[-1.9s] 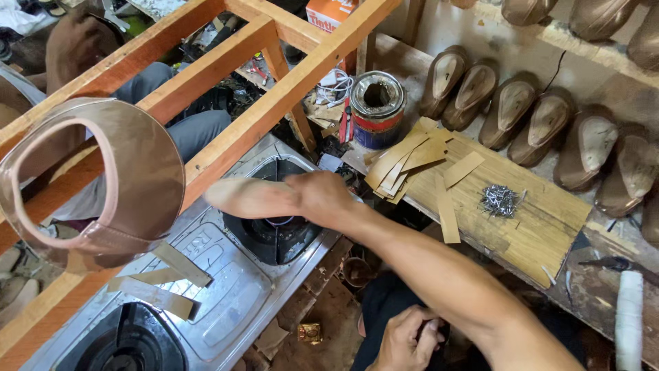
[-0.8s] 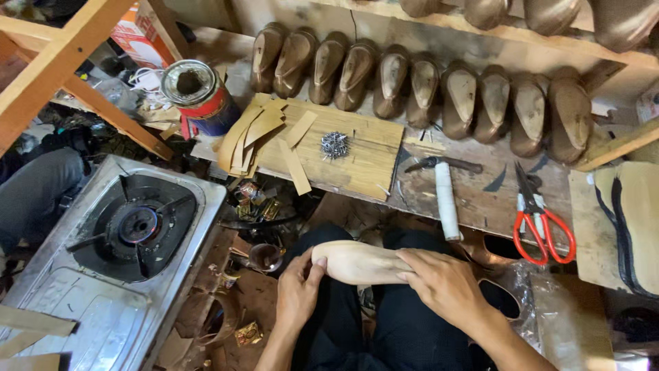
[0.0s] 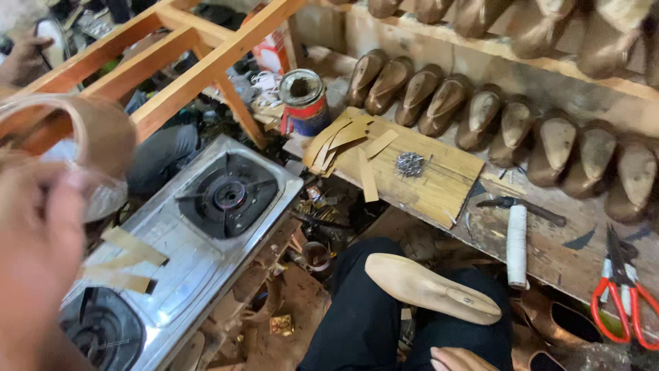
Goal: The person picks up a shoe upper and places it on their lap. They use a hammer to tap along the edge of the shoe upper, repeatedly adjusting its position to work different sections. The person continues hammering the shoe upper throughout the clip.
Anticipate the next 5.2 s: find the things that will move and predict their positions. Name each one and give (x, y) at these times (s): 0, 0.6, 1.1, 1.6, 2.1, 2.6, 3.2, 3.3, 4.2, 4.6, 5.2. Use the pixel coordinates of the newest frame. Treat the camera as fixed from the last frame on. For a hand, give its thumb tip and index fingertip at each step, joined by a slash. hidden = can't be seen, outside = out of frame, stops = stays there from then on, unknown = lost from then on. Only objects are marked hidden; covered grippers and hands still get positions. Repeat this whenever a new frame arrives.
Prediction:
wooden shoe last: (430, 289) (430, 289) (430, 289) (452, 306) (445, 301) (443, 297) (442, 297) (441, 300) (445, 322) stops
bronze shoe upper: (72, 144) (414, 295) (427, 306) (426, 307) (421, 303) (420, 300) (421, 301) (420, 302) (428, 317) stops
left hand: (75, 170)/(64, 167) (428, 346)/(430, 327) (372, 280)/(376, 280) (371, 278)/(371, 278) (371, 271)/(369, 275) (370, 268)/(367, 272) (368, 265)/(366, 269) (364, 268)/(363, 271) (365, 290)/(363, 292) (364, 290)/(362, 291) (362, 286)/(362, 286)
right hand: (427, 352)/(429, 338) (451, 352)/(456, 317) (510, 359)/(521, 321) (506, 342)/(512, 313) (499, 332)/(505, 309) (497, 326)/(502, 305) (496, 330)/(503, 310) (498, 338)/(504, 312) (513, 355)/(514, 330) (506, 356)/(512, 326) (502, 370)/(501, 340)

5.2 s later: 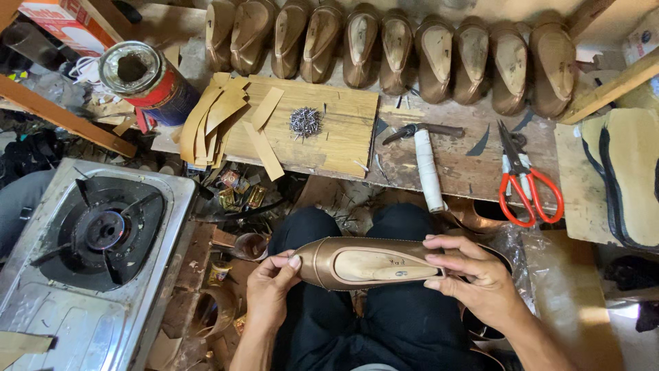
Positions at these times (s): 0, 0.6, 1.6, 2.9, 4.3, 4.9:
wooden shoe last: (373, 265) (376, 263) (368, 263) (351, 312) (360, 311) (376, 316)
bronze shoe upper: (366, 264) (368, 265) (363, 272) (349, 312) (360, 311) (376, 316)
red-handled scissors: (523, 177) (523, 177) (523, 177) (519, 178) (475, 166) (475, 166)
lasting pliers with white-wrapped handles: (517, 166) (517, 166) (517, 166) (517, 166) (571, 157) (627, 313)
left hand: (293, 260)/(294, 260) (298, 260)/(300, 264) (321, 298)/(306, 266) (337, 275)/(339, 265) (358, 288)/(354, 266) (380, 295)/(375, 271)
right hand: (433, 287)/(426, 261) (443, 274)/(434, 249) (368, 296)/(375, 267) (503, 173)/(531, 160) (568, 134)/(572, 133) (562, 279)/(513, 263)

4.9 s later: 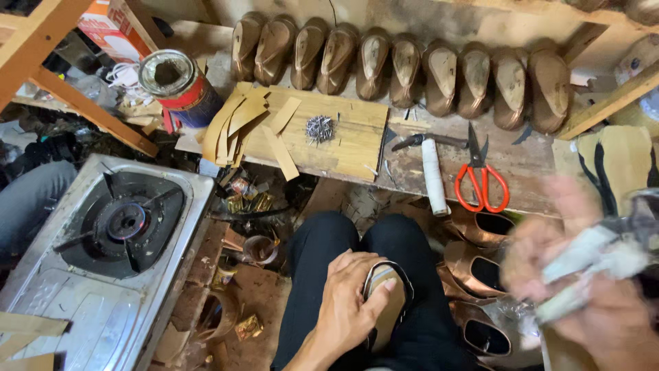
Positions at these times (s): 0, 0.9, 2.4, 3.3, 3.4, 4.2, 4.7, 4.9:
wooden shoe last: (385, 303) hidden hidden (389, 269) (384, 275) (382, 266) (391, 277) (390, 278)
bronze shoe upper: (385, 303) (397, 279) (415, 278) (386, 264) (382, 272) (379, 266) (389, 275) (388, 275)
lasting pliers with white-wrapped handles: (597, 258) (447, 288) (442, 281) (410, 251) (404, 244) (446, 237) (427, 258) (421, 255)
left hand: (390, 284)/(385, 263) (412, 283)/(406, 256) (416, 288)/(417, 260) (395, 258)/(392, 234) (390, 255)/(383, 224) (387, 240)/(388, 215) (391, 252)/(398, 227) (391, 254)/(397, 228)
right hand: (553, 258)/(511, 248) (448, 300)/(459, 306) (452, 294)/(468, 305) (418, 261)/(446, 272) (403, 254)/(424, 261) (443, 245)/(450, 252) (425, 267)/(440, 278) (420, 264)/(433, 274)

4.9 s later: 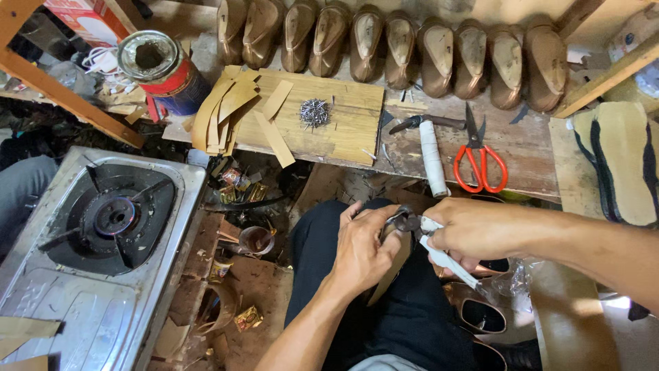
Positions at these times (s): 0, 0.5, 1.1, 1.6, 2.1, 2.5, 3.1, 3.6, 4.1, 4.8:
wooden shoe last: (393, 260) (390, 258) (383, 255) (387, 257) (391, 259) (396, 267) (380, 259) (379, 266) (373, 263) (375, 253)
bronze shoe upper: (391, 258) (387, 256) (379, 255) (383, 257) (389, 259) (391, 267) (375, 259) (376, 266) (369, 264) (372, 254)
lasting pliers with white-wrapped handles: (430, 234) (416, 223) (407, 227) (413, 233) (416, 236) (431, 246) (403, 243) (415, 248) (386, 232) (453, 267)
left hand: (394, 235)/(399, 210) (391, 232)/(395, 208) (376, 221)/(389, 192) (385, 224)/(397, 199) (388, 223)/(398, 201) (397, 236)/(406, 215) (380, 217)/(385, 213) (377, 226)/(380, 213) (368, 235)/(379, 202) (364, 231)/(374, 199)
right hand: (423, 245)/(437, 254) (413, 236)/(439, 246) (402, 235)/(414, 239) (409, 241)/(417, 244) (410, 240)/(419, 242) (421, 256)/(441, 273) (399, 248)/(413, 259) (407, 254)/(416, 275) (390, 240)/(401, 242) (456, 269)/(434, 241)

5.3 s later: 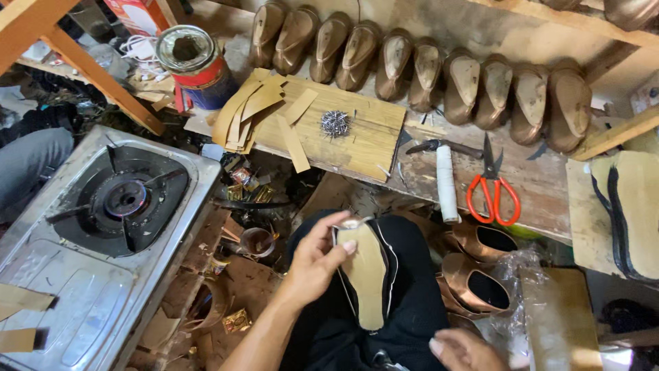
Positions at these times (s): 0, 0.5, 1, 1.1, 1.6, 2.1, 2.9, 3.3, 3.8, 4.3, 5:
wooden shoe last: (366, 272) (387, 260) (367, 276) (366, 278) (374, 348) (387, 357) (394, 370) (404, 298) (364, 259) (340, 270) (341, 261)
bronze shoe upper: (366, 272) (378, 270) (357, 277) (357, 279) (369, 323) (387, 326) (389, 337) (406, 311) (366, 259) (352, 263) (355, 256)
lasting pliers with white-wrapped handles: (391, 364) (391, 364) (391, 364) (391, 364) hidden hidden hidden hidden (431, 340) (425, 276) (425, 262)
left hand: (353, 246)/(350, 215) (313, 238)/(337, 212) (324, 264)/(323, 245) (325, 263)/(324, 246) (345, 322)/(358, 299) (362, 323)/(366, 307) (349, 327)/(393, 315) (395, 329)/(391, 289) (399, 285)/(400, 257) (400, 278)/(396, 268) (403, 280)/(402, 265)
right hand: (432, 339)/(436, 330) (414, 313)/(430, 282) (403, 319)/(416, 296) (403, 322)/(419, 304) (407, 317)/(398, 308) (422, 330)/(422, 324) (434, 330)/(425, 325) (417, 326)/(418, 309) (425, 363)/(432, 337) (427, 280)/(422, 279) (430, 278)/(435, 274)

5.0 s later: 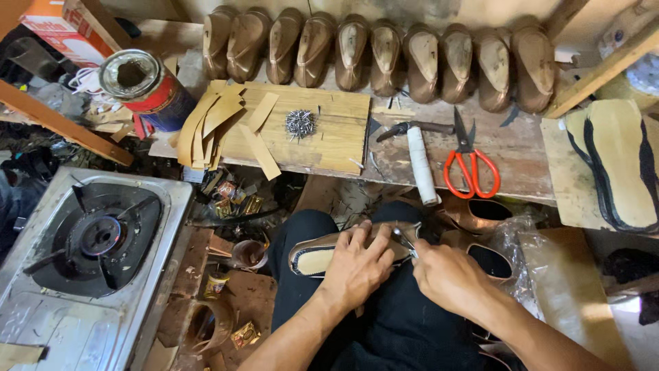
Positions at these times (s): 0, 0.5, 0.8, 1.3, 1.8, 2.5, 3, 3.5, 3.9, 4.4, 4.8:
wooden shoe last: (324, 259) (322, 261) (322, 257) (333, 246) (366, 233) (356, 253) (350, 245) (338, 231) (338, 235) (340, 232) (336, 230)
bronze shoe upper: (338, 251) (336, 254) (338, 250) (337, 265) (370, 253) (371, 266) (366, 256) (353, 243) stops
lasting pliers with white-wrapped handles: (409, 245) (438, 242) (444, 247) (479, 274) (386, 305) (376, 345) (364, 326) (349, 306) (366, 302) (385, 296) (360, 307)
left hand: (390, 267)/(386, 253) (386, 266)/(381, 253) (387, 264)/(381, 250) (399, 264)/(403, 231) (329, 272)/(317, 245) (333, 322)/(334, 304) (326, 316)/(328, 291) (313, 293)/(309, 271) (330, 301)/(315, 281) (323, 293)/(322, 288) (322, 290)/(314, 275)
right hand: (417, 261)/(422, 256) (419, 259)/(423, 248) (441, 248)/(438, 251) (474, 266)/(465, 232) (379, 318)/(372, 322) (373, 352)/(365, 322) (374, 338)/(368, 302) (355, 316)/(346, 288) (373, 312)/(361, 292) (387, 311)/(379, 278) (369, 317)/(360, 295)

